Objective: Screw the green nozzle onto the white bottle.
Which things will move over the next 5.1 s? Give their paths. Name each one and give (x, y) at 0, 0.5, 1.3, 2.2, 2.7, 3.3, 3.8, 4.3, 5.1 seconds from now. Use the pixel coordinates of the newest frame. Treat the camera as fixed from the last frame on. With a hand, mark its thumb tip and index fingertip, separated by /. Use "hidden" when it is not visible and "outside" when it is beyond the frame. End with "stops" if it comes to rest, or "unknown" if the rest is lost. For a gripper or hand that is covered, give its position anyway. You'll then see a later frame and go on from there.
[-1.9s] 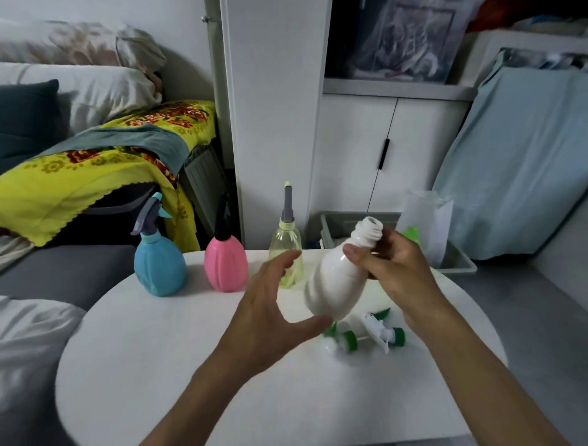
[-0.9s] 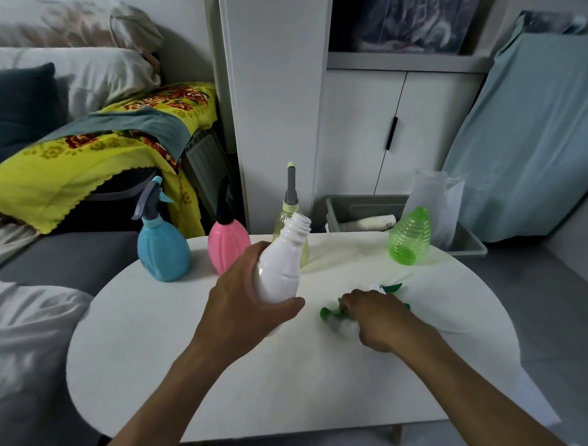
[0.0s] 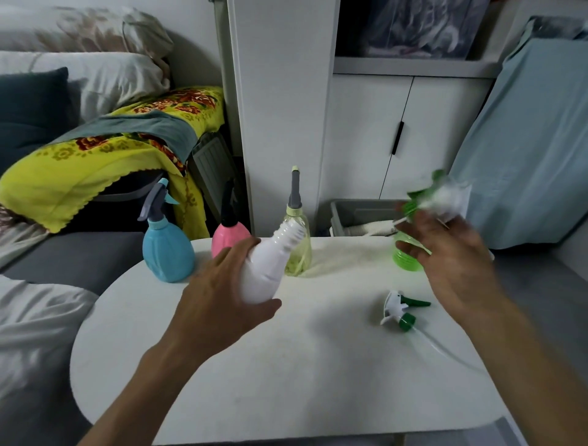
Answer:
white bottle: (263, 270) (284, 283) (286, 287) (272, 301) (251, 310) (250, 310) (256, 309) stops
green-tipped spray nozzle with translucent head: (437, 197) (458, 203) (368, 228) (345, 276) (334, 290) (325, 293) (331, 289) stops
left hand: (282, 308)/(256, 246) (295, 324)/(279, 257) (298, 326)/(282, 258) (267, 341)/(283, 274) (253, 351)/(275, 283) (245, 344)/(270, 282) (252, 342)/(275, 280) stops
right hand: (421, 213)/(416, 202) (451, 204)/(434, 200) (354, 244)/(342, 232) (316, 296)/(327, 260) (319, 309)/(319, 281) (313, 305)/(317, 283) (312, 303)/(318, 268) (314, 308)/(320, 263) (314, 302)/(320, 263)

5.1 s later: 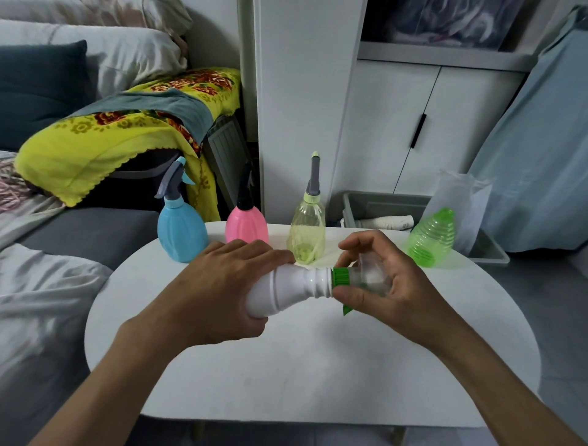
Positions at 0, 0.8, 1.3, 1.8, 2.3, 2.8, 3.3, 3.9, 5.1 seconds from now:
white bottle: (275, 291) (276, 289) (276, 291) (287, 300) (327, 321) (352, 345) (353, 358) (349, 353) (382, 231)
green-tipped spray nozzle with translucent head: (362, 275) (363, 274) (362, 274) (355, 197) (374, 211) (402, 234) (422, 239) (398, 231) (410, 167)
left hand: (269, 324)/(294, 263) (270, 324)/(295, 263) (270, 324)/(296, 266) (302, 315)/(312, 257) (349, 339)/(351, 287) (376, 362)/(364, 323) (373, 371)/(380, 334) (380, 351)/(366, 335) (325, 262)/(309, 239)
right hand: (335, 289)/(342, 250) (335, 290)/(341, 251) (334, 290)/(341, 254) (395, 223)/(355, 226) (363, 251)/(346, 237) (359, 257)/(372, 273) (371, 266)/(375, 284) (346, 269)/(370, 282) (376, 205)/(384, 199)

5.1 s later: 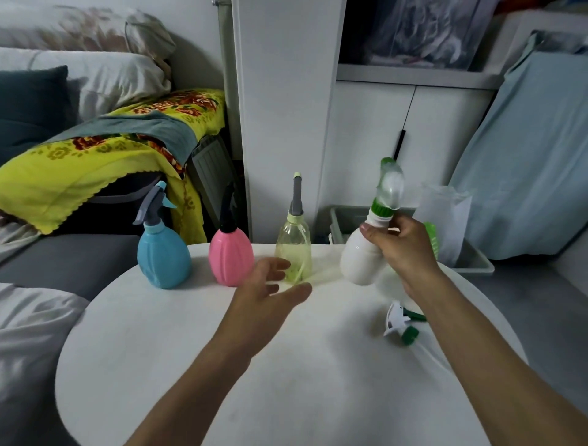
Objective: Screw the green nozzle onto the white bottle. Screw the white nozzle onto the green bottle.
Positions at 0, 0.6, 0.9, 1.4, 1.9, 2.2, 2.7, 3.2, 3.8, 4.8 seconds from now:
white bottle: (362, 255) (350, 252) (355, 250) stops
green-tipped spray nozzle with translucent head: (389, 187) (367, 197) stops
white spray nozzle with green trigger: (401, 323) (401, 323) (401, 323) (401, 323) (401, 323) (401, 323) (399, 318) (453, 213) (401, 223) (343, 306)
green ribbed bottle: (431, 239) (431, 239) (431, 239) (424, 247) (451, 246) (422, 330) (314, 317) (307, 313) (328, 314) (278, 332)
left hand: (309, 285)/(293, 262) (326, 296)/(314, 259) (323, 291)/(316, 260) (333, 302)/(332, 273) (345, 294)/(340, 264) (386, 345)/(351, 249) (334, 330)/(306, 260) (318, 347)/(301, 270) (325, 350)/(312, 272) (283, 357)/(298, 278)
right hand: (359, 224)/(367, 218) (344, 242)/(358, 232) (412, 219)/(413, 236) (398, 250)/(438, 233) (412, 240)/(440, 232) (358, 319)/(353, 276) (397, 327)/(414, 322) (448, 228)/(441, 223) (391, 248)/(389, 232) (323, 322)/(320, 291)

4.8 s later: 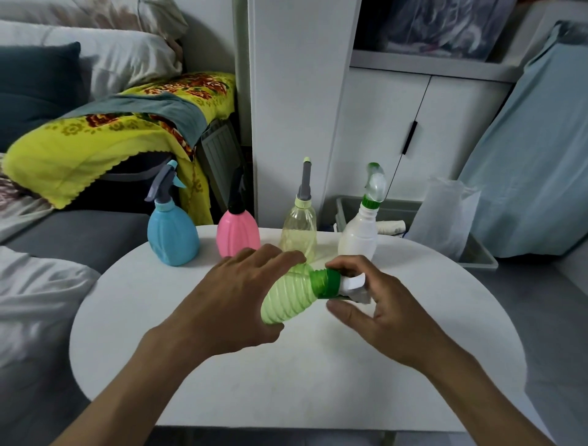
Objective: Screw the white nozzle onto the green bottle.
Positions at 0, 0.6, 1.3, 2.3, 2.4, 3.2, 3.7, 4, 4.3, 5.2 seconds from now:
white spray nozzle with green trigger: (347, 286) (349, 293) (349, 291) (349, 297) (351, 295) (379, 288) (392, 216) (394, 209) (414, 233) (431, 234)
green ribbed bottle: (288, 296) (289, 306) (290, 303) (293, 304) (295, 304) (314, 285) (324, 321) (331, 291) (357, 342) (363, 314)
left hand: (286, 332)/(305, 258) (287, 345)/(311, 270) (287, 338)/(311, 265) (287, 336)/(313, 266) (287, 335)/(314, 267) (324, 325)/(313, 255) (326, 296)/(350, 302) (342, 291)/(336, 261) (361, 359)/(370, 320) (388, 365)/(363, 276)
right hand: (327, 300)/(326, 271) (325, 313)/(325, 287) (320, 307)/(324, 269) (317, 307)/(322, 265) (320, 299)/(326, 264) (362, 251)/(352, 262) (386, 244)/(352, 239) (383, 232)/(361, 232) (384, 255)/(378, 270) (379, 250)/(398, 280)

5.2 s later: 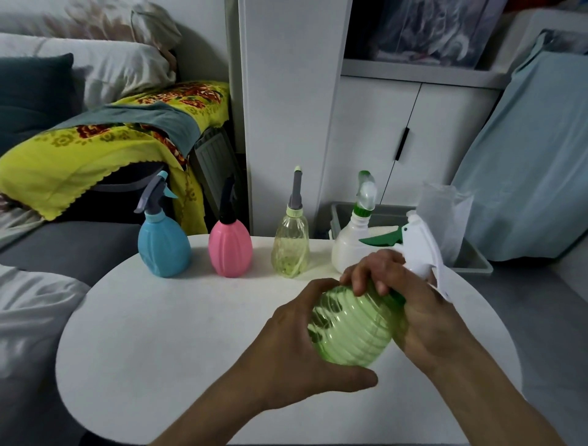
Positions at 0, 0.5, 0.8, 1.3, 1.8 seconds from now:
white spray nozzle with green trigger: (415, 246) (396, 244) (359, 214) (490, 185) (423, 210)
green ribbed bottle: (352, 326) (348, 351) (325, 307) (444, 237) (406, 250)
left hand: (376, 380)/(352, 287) (365, 384)/(356, 328) (345, 342)/(326, 278) (326, 314)/(320, 278) (314, 316)/(310, 290)
right hand: (365, 263)/(384, 292) (351, 276)/(381, 305) (333, 298)/(326, 263) (428, 225)/(461, 216) (389, 246)/(422, 232)

